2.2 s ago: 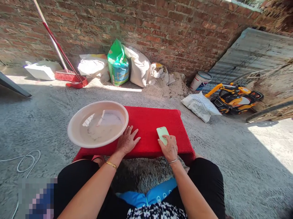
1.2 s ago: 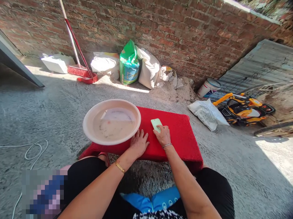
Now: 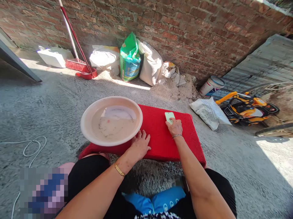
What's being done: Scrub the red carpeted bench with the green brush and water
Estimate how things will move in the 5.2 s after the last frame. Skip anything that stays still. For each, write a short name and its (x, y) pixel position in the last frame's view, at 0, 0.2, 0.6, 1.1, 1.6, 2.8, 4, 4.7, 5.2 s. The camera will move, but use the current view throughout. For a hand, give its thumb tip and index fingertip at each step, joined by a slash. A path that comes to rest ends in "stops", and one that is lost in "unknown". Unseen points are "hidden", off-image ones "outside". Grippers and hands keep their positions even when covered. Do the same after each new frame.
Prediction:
light green scrub brush: (170, 118) (177, 119) (177, 115) (152, 125) (150, 128) (145, 132) (141, 138) (159, 129) (159, 131)
left hand: (149, 147)/(149, 136) (149, 147)/(149, 136) (149, 147)/(149, 136) (147, 148)/(148, 137) (147, 148)/(147, 136) (138, 158)/(139, 150) unknown
right hand: (167, 122)/(169, 119) (173, 122)/(177, 120) (173, 118)/(176, 116) (149, 131)/(152, 126) (148, 134)/(150, 130) (142, 140)/(145, 135) (137, 144)/(143, 143) (155, 134)/(159, 135) (154, 137)/(159, 137)

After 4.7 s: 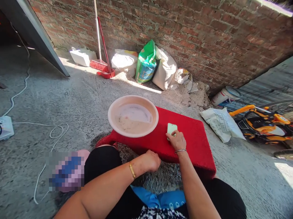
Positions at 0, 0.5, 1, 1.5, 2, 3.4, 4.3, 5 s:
light green scrub brush: (172, 130) (171, 132) (168, 136) (169, 138) (168, 130) (175, 130) (174, 132) (181, 138)
left hand: (157, 172)/(157, 166) (158, 170)/(157, 164) (158, 169)/(158, 162) (159, 153)/(156, 150) (156, 140)/(156, 133) (159, 147)/(158, 136) stops
right hand: (167, 134)/(171, 135) (167, 137)/(171, 137) (165, 142)/(169, 141) (167, 144)/(170, 143) (164, 136)/(167, 134) (171, 134)/(175, 132) (171, 136)/(174, 134) (177, 143)/(180, 140)

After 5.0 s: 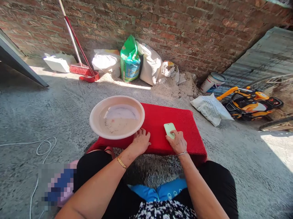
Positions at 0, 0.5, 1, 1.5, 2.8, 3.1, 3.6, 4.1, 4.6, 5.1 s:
light green scrub brush: (170, 130) (171, 137) (184, 136) (169, 134) (170, 124) (152, 117) (152, 114) (153, 113) (154, 109) (157, 107)
left hand: (149, 143)/(147, 133) (149, 143)/(147, 133) (149, 143)/(148, 133) (149, 143)/(148, 133) (150, 143)/(148, 133) (151, 139)/(149, 129) (153, 134)/(151, 126) stops
right hand: (167, 136)/(170, 133) (169, 144)/(171, 140) (179, 140)/(183, 138) (167, 140)/(170, 137) (165, 128)/(169, 126) (150, 122)/(152, 119) (150, 119)/(153, 116) (150, 116)/(153, 114) (151, 112)/(154, 112) (154, 110)/(157, 110)

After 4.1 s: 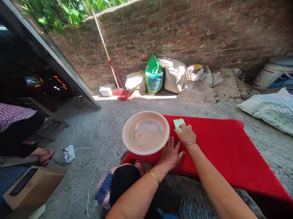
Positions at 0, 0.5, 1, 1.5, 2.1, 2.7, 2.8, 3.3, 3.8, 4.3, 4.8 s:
light green scrub brush: (180, 125) (181, 121) (185, 118) (191, 115) (202, 116) (218, 115) (229, 118) (177, 121) (225, 125) (221, 124) (191, 122)
right hand: (176, 129)/(180, 127) (177, 125)/(182, 124) (181, 122)/(186, 122) (185, 119)/(188, 118) (198, 120)/(202, 119) (214, 118)/(217, 118) (224, 120)/(228, 120) (176, 126)/(179, 122) (219, 128)/(224, 127) (214, 127)/(220, 126) (187, 126)/(191, 125)

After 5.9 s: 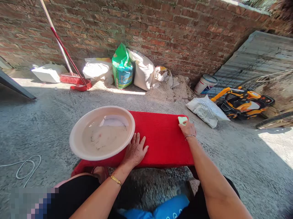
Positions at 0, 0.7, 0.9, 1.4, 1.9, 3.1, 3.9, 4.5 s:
light green scrub brush: (183, 121) (186, 129) (161, 129) (184, 130) (162, 126) (178, 130) (179, 132) (183, 132)
right hand: (179, 124)/(182, 123) (183, 132)/(186, 131) (161, 134)/(163, 131) (179, 134)/(183, 132) (160, 131)/(162, 128) (173, 133)/(177, 132) (174, 136)/(177, 131) (178, 134)/(182, 131)

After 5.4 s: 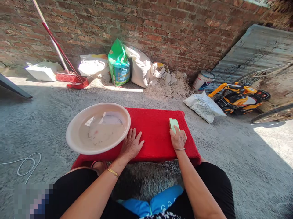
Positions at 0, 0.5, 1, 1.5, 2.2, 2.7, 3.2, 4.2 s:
light green scrub brush: (174, 126) (174, 126) (171, 126) (168, 126) (170, 126) (166, 126) (163, 127) (162, 128)
right hand: (169, 130)/(173, 126) (169, 130)/(172, 126) (167, 131)/(169, 127) (165, 132)/(168, 127) (166, 131)/(169, 127) (164, 132)/(166, 127) stops

